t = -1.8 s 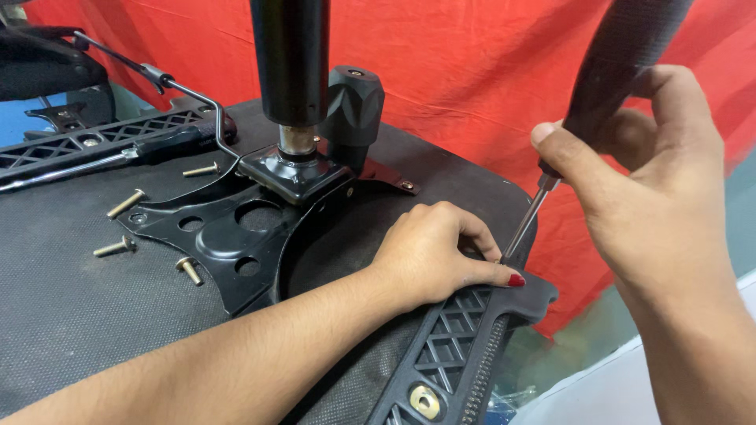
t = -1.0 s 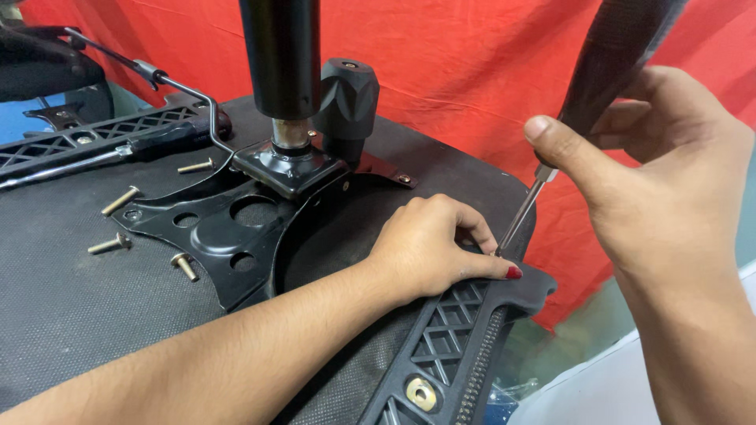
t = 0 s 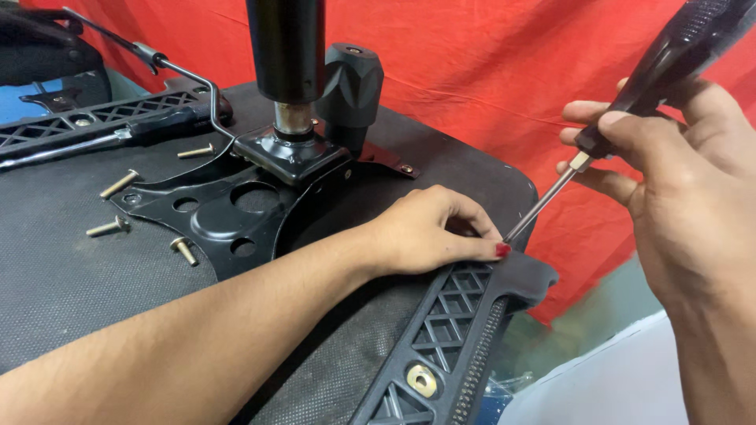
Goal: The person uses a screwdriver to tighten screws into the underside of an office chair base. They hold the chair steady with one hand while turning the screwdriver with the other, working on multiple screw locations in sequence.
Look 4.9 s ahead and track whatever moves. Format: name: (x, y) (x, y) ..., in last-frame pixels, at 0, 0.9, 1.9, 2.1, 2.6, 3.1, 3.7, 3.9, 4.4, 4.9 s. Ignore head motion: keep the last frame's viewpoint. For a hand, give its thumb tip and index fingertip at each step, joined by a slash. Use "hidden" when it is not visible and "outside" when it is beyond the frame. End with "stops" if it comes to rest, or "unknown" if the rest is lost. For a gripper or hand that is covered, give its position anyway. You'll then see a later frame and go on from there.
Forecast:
black-handled Phillips screwdriver: (620, 118) (686, 206) (563, 261) (544, 268) (514, 284) (465, 303) (368, 318) (352, 327) (335, 306) (322, 304)
long brass-coloured bolt: (119, 184) (119, 184) (119, 184) (119, 184) (119, 184) (119, 184) (119, 184) (119, 184) (119, 184) (100, 218)
long brass-coloured bolt: (502, 246) (499, 253) (381, 281) (375, 305) (136, 274) stops
small metal washer: hidden (498, 211) (425, 243) stops
left hand: (500, 256)/(491, 251) (507, 226)/(500, 236) (405, 252)/(359, 250) (391, 282)/(341, 267) (352, 233)/(305, 252) (206, 314)/(201, 259) (130, 242)/(137, 210) (132, 229)/(143, 204) (98, 360)/(130, 324) (81, 217)/(105, 206)
right hand: (623, 120)/(634, 87) (728, 188)/(713, 191) (599, 242)/(585, 251) (580, 251)/(562, 257) (557, 266)/(535, 273) (504, 285)/(472, 286) (406, 301)/(382, 298) (383, 308)/(363, 307) (359, 291)/(350, 289) (335, 289)/(348, 282)

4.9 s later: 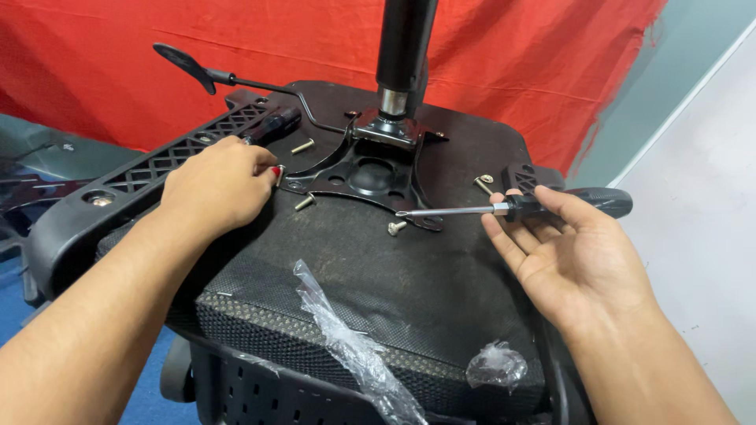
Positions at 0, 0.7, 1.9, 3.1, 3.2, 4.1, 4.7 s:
black-handled Phillips screwdriver: (517, 208) (525, 219) (399, 124) (421, 107) (425, 102) (396, 51) (388, 55)
long brass-coloured bolt: (280, 176) (305, 153) (335, 171) (343, 168) (344, 169) (349, 173) (349, 176)
left hand: (269, 175)/(272, 168) (286, 157)/(311, 146) (325, 177)/(335, 163) (334, 170)/(341, 163) (335, 171)/(341, 161) (340, 172)/(339, 165) (340, 174)/(340, 169)
right hand: (540, 190)/(532, 192) (547, 205)/(533, 197) (410, 101)/(406, 108) (430, 73)/(436, 80) (428, 70)/(441, 78) (387, 25)/(402, 13) (380, 28)/(407, 18)

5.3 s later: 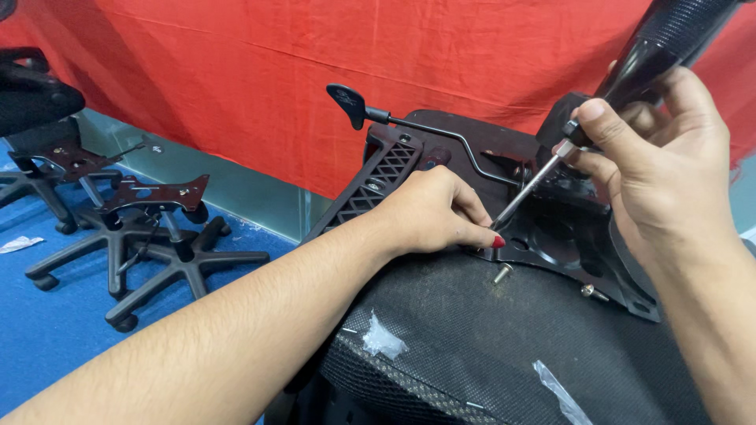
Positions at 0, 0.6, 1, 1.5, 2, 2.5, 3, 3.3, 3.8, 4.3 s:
black-handled Phillips screwdriver: (591, 120) (586, 119) (583, 121) (585, 122) (580, 122) (573, 123) (587, 127) (579, 125) (569, 123) (570, 126)
right hand: (590, 99)/(617, 64) (607, 101)/(597, 81) (606, 103)/(599, 73) (609, 100)/(601, 80) (598, 104)/(601, 80) (572, 113)/(627, 59) (608, 100)/(595, 78) (578, 106)/(590, 76) (587, 103)/(596, 74) (584, 100)/(590, 63)

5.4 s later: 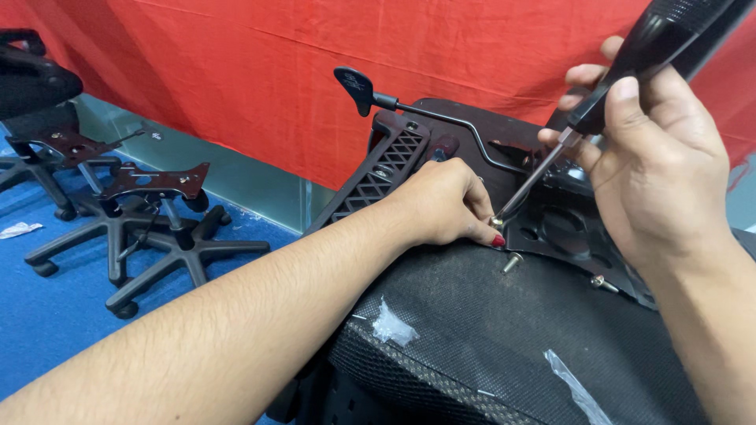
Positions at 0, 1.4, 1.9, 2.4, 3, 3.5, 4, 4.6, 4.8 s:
left hand: (495, 246)/(484, 230) (495, 246)/(488, 226) (497, 246)/(487, 228) (496, 245)/(481, 230) (495, 246)/(485, 228) (493, 246)/(488, 223) (486, 223)/(501, 219) (475, 220)/(497, 224) (476, 221)/(499, 223)
right hand: (627, 82)/(610, 49) (619, 94)/(604, 60) (598, 88)/(588, 61) (584, 97)/(603, 52) (600, 95)/(607, 56) (598, 99)/(627, 54) (629, 88)/(616, 60) (605, 95)/(606, 51) (588, 94)/(604, 58)

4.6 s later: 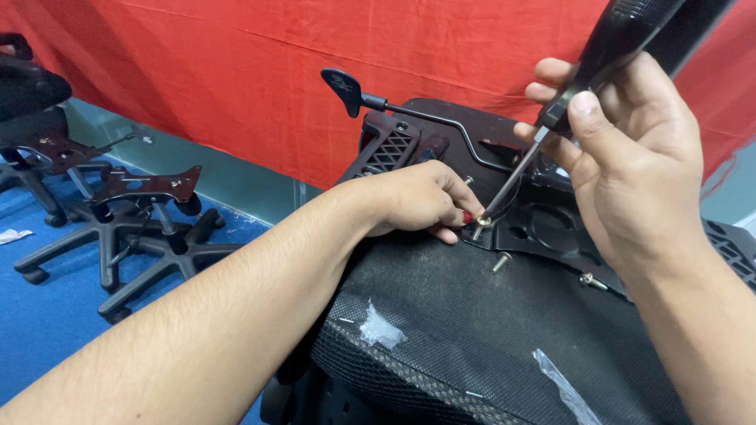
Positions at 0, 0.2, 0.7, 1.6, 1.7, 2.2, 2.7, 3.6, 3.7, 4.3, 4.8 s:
left hand: (461, 220)/(484, 223) (462, 221)/(486, 223) (468, 233)/(486, 227) (475, 234)/(488, 228) (475, 233)/(488, 227) (474, 232)/(486, 224) (473, 227)/(479, 221) (487, 233)/(481, 222) (493, 229)/(482, 226) (486, 233)/(490, 224) (481, 231)/(483, 225)
right hand: (579, 95)/(578, 51) (563, 94)/(577, 58) (601, 94)/(590, 51) (552, 100)/(559, 65) (554, 96)/(554, 66) (549, 100)/(558, 69) (573, 90)/(557, 66) (575, 96)/(578, 73) (593, 87)/(577, 73) (591, 86)/(580, 61) (566, 90)/(582, 55)

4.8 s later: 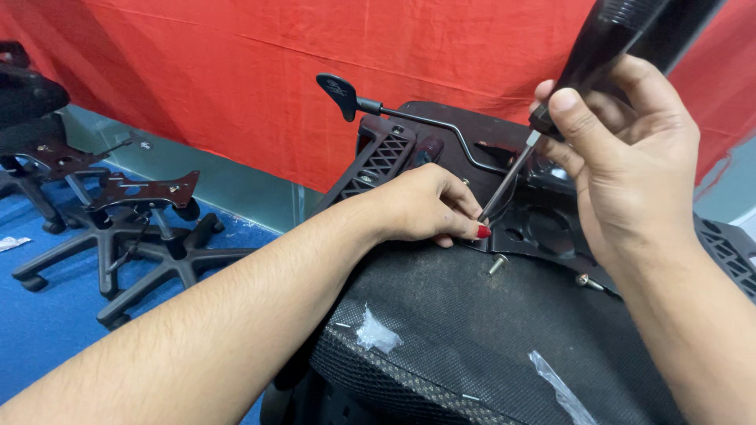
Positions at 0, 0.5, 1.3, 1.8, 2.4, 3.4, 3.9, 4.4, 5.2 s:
right hand: (560, 95)/(575, 61) (581, 91)/(576, 61) (557, 97)/(580, 60) (587, 91)/(577, 69) (579, 86)/(567, 66) (567, 94)/(569, 64) (561, 95)/(579, 70) (583, 94)/(573, 79) (566, 96)/(590, 62)

